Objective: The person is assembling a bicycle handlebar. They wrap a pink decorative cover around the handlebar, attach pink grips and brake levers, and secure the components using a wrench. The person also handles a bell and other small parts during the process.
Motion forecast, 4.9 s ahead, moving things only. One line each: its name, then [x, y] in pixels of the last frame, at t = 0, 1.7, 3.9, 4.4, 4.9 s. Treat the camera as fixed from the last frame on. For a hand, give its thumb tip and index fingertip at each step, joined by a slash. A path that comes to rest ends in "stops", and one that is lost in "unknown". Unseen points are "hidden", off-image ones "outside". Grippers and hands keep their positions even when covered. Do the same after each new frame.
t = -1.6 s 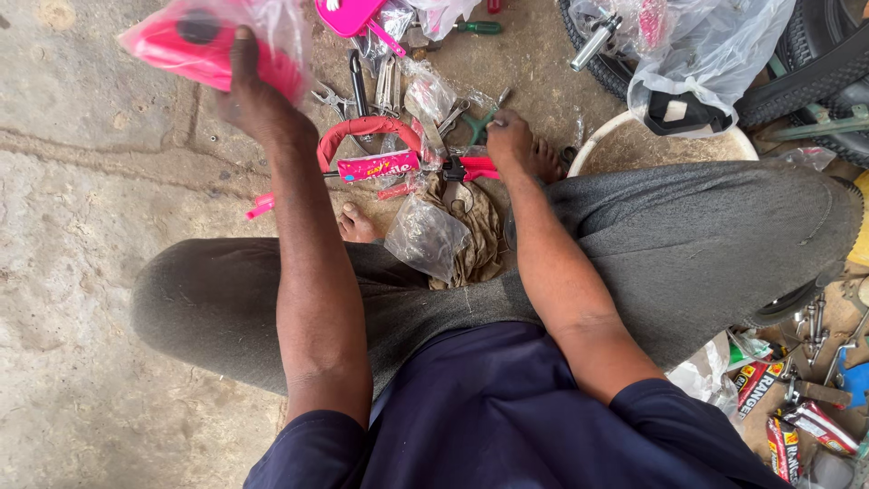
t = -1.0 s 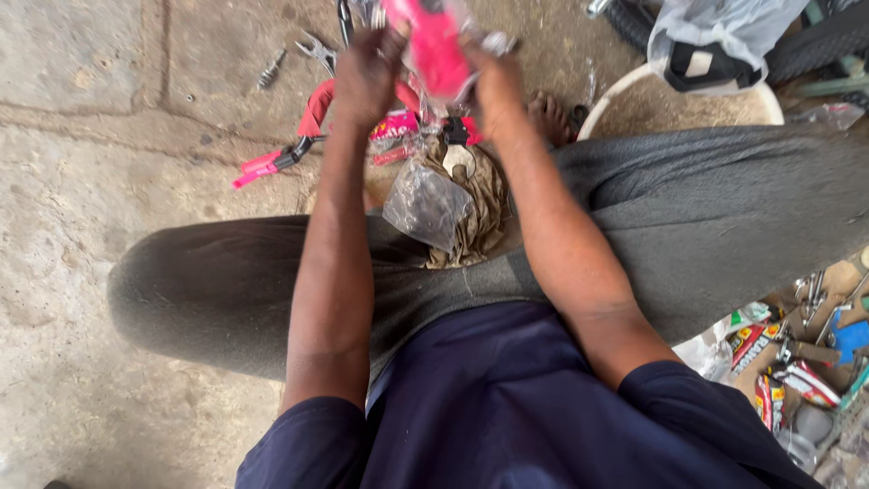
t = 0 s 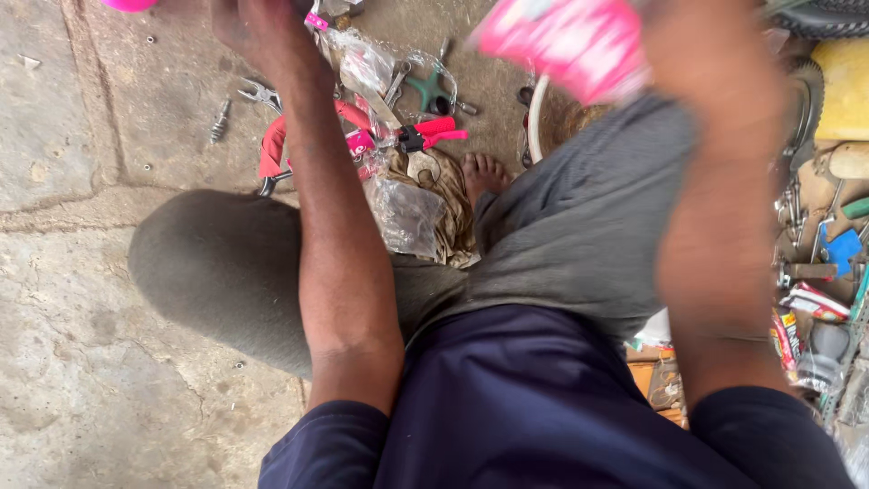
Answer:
pink plastic holder in clear wrap: [563, 41] outside outside outside [523, 12]
right hand: [633, 35]/[620, 7] outside outside outside outside

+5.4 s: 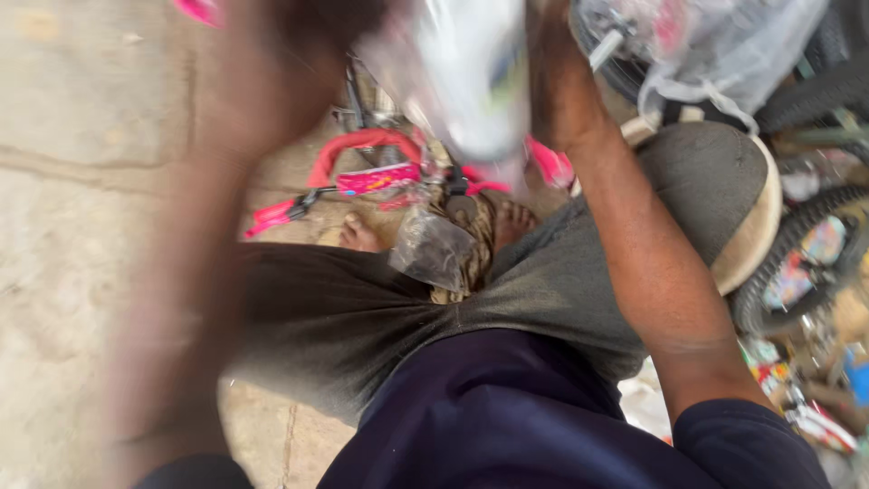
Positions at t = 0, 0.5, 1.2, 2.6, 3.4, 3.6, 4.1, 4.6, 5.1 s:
white plastic bottle in wrap: [475, 75] [417, 121] [373, 108] [403, 126] [421, 131] [427, 124] [397, 161] [398, 137] [454, 146]
black bottle cap: hidden [465, 182] [420, 155] [416, 152] [429, 169] [433, 163] [378, 167] [364, 168] [436, 161]
left hand: [380, 17]/outside [296, 84]/[307, 91] [347, 91]/[369, 75] [408, 118]/[383, 77] [423, 119]/[428, 133] [427, 122]/[431, 150] [339, 94]/[359, 120] [313, 105]/[319, 133] [409, 166]/[390, 132]
right hand: [516, 53]/[488, 25] [431, 126]/[402, 78] [437, 99]/[434, 91] [424, 128]/[417, 130] [438, 95]/[434, 102] [436, 82]/[440, 94] [412, 194]/[391, 126] [433, 198]/[451, 183] [479, 112]/[501, 124]

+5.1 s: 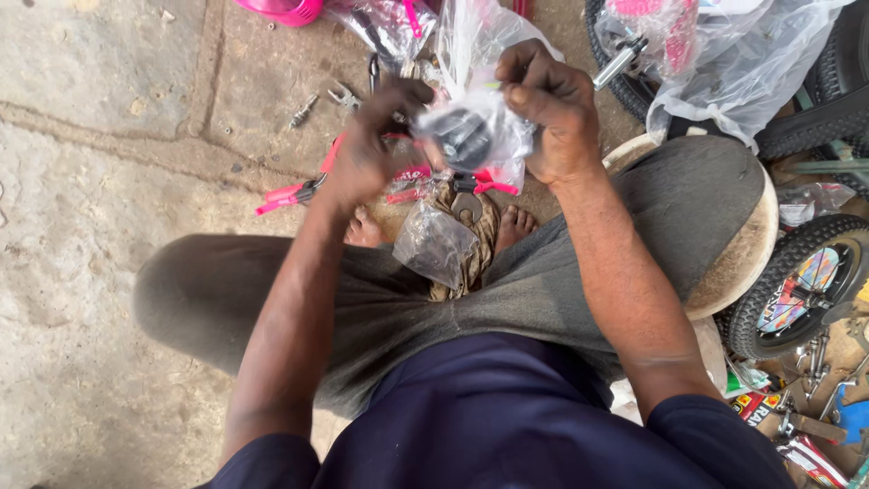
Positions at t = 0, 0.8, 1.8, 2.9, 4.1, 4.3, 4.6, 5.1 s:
white plastic bottle in wrap: [482, 125] [478, 123] [427, 93] [427, 111] [446, 100] [442, 100] [410, 78] [454, 91]
black bottle cap: [463, 139] [472, 70] [475, 78] [462, 121] [549, 98] stops
black and silver bicycle bell: hidden hidden hidden hidden [447, 126] [439, 126] [495, 82] [491, 75]
left hand: [435, 142]/[419, 106] [461, 130]/[442, 100] unknown
right hand: [512, 92]/[532, 107] [496, 94]/[514, 93] [470, 89]/[478, 60] [451, 145]/[453, 90] [461, 152]/[455, 137] [452, 147]/[450, 139] [536, 97]/[532, 110] [456, 87]/[465, 66]

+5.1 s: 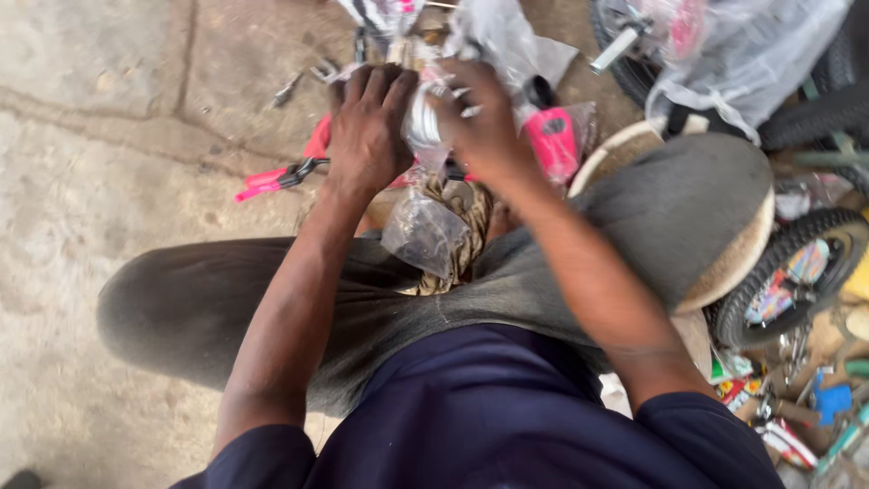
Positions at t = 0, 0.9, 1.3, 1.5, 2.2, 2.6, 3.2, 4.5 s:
white plastic bottle in wrap: [425, 120] [419, 139] [341, 109] [296, 123] [467, 61] stops
handlebar with pink grips and pads: [320, 141] [320, 141] [320, 141] [320, 141] [364, 158] [366, 154] [331, 149] [218, 146]
black plastic clamp: hidden hidden [427, 112] [425, 115] [496, 116] [506, 124] [485, 88] [372, 57]
left hand: [408, 133]/[404, 78] [429, 160]/[424, 87] [306, 88]/[311, 44] [256, 79]/[292, 54] [367, 125]/[370, 135] [365, 107]/[371, 114] [326, 106]/[328, 106] [284, 90]/[283, 73]
right hand: [434, 96]/[443, 72] [414, 111]/[396, 108] [451, 67]/[408, 89] [445, 75]/[412, 91] [498, 93]/[500, 88] [512, 91]/[506, 103] [483, 88]/[486, 79] [400, 89]/[396, 43]

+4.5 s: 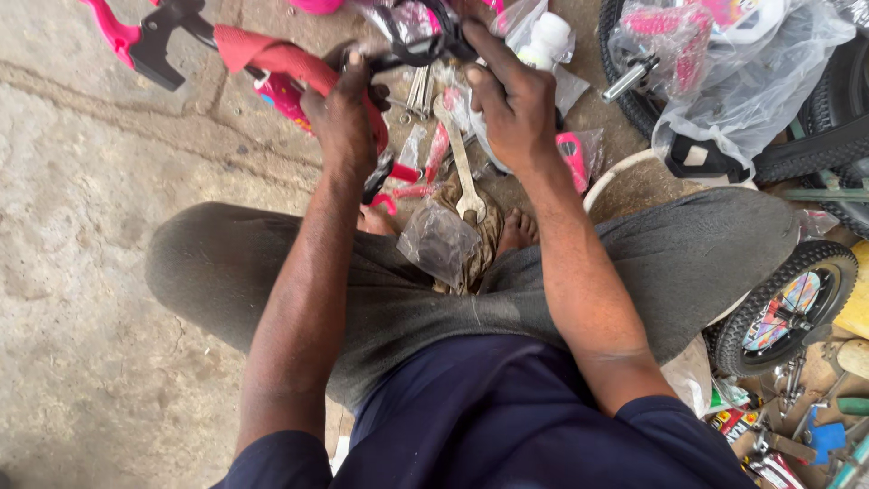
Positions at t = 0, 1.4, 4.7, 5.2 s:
handlebar with pink grips and pads: [310, 84] [284, 73] [283, 89] [262, 68]
black plastic clamp: [451, 34] [465, 56] hidden [349, 58]
black plastic ring collar: hidden hidden [444, 114] [510, 58]
left hand: [353, 57]/[352, 44] [354, 48]/[350, 41] [224, 40]/[241, 53] [333, 28]/[334, 42]
right hand: [472, 66]/[474, 25] [461, 86]/[468, 48] [445, 91]/[438, 96] [498, 17]/[498, 17]

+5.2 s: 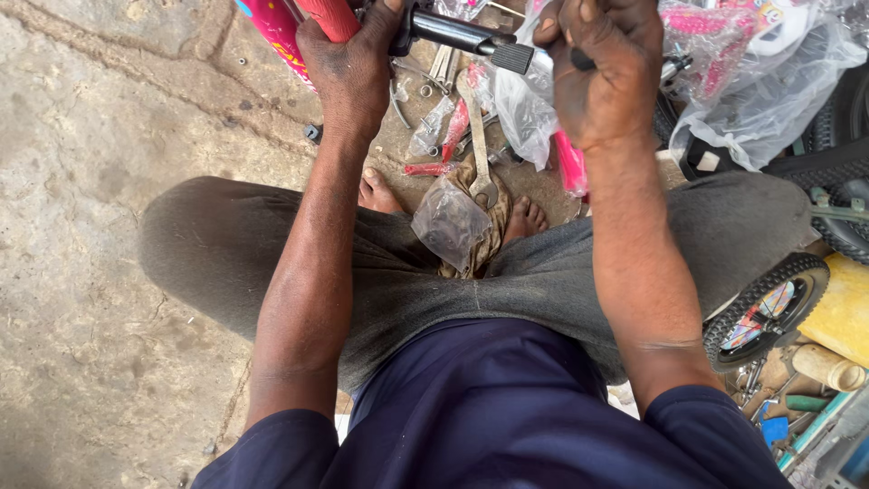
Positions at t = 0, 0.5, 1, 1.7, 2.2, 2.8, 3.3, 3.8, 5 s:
handlebar with pink grips and pads: [312, 24] [337, 37] [353, 22] [411, 132] [411, 132] [411, 132] [409, 138] [403, 149] [460, 107]
black plastic clamp: [403, 27] [427, 43] [434, 57] hidden hidden hidden hidden hidden hidden
black plastic ring collar: [584, 58] [544, 84] [550, 100] [504, 161] [490, 165] [510, 164] [535, 143] [747, 140] [591, 128]
left hand: outside/[389, 7] [412, 18]/[404, 11] [421, 27]/[415, 34] [487, 164]/[487, 153] [480, 173]/[484, 170] [478, 151]/[485, 154] unknown
right hand: [583, 12]/[580, 11] [557, 66]/[544, 32] [513, 94]/[510, 79] [488, 163]/[491, 158] [498, 164]/[496, 165] [512, 138]/[506, 136] [535, 115]/[532, 109] [710, 140]/[759, 112] [591, 93]/[556, 45]

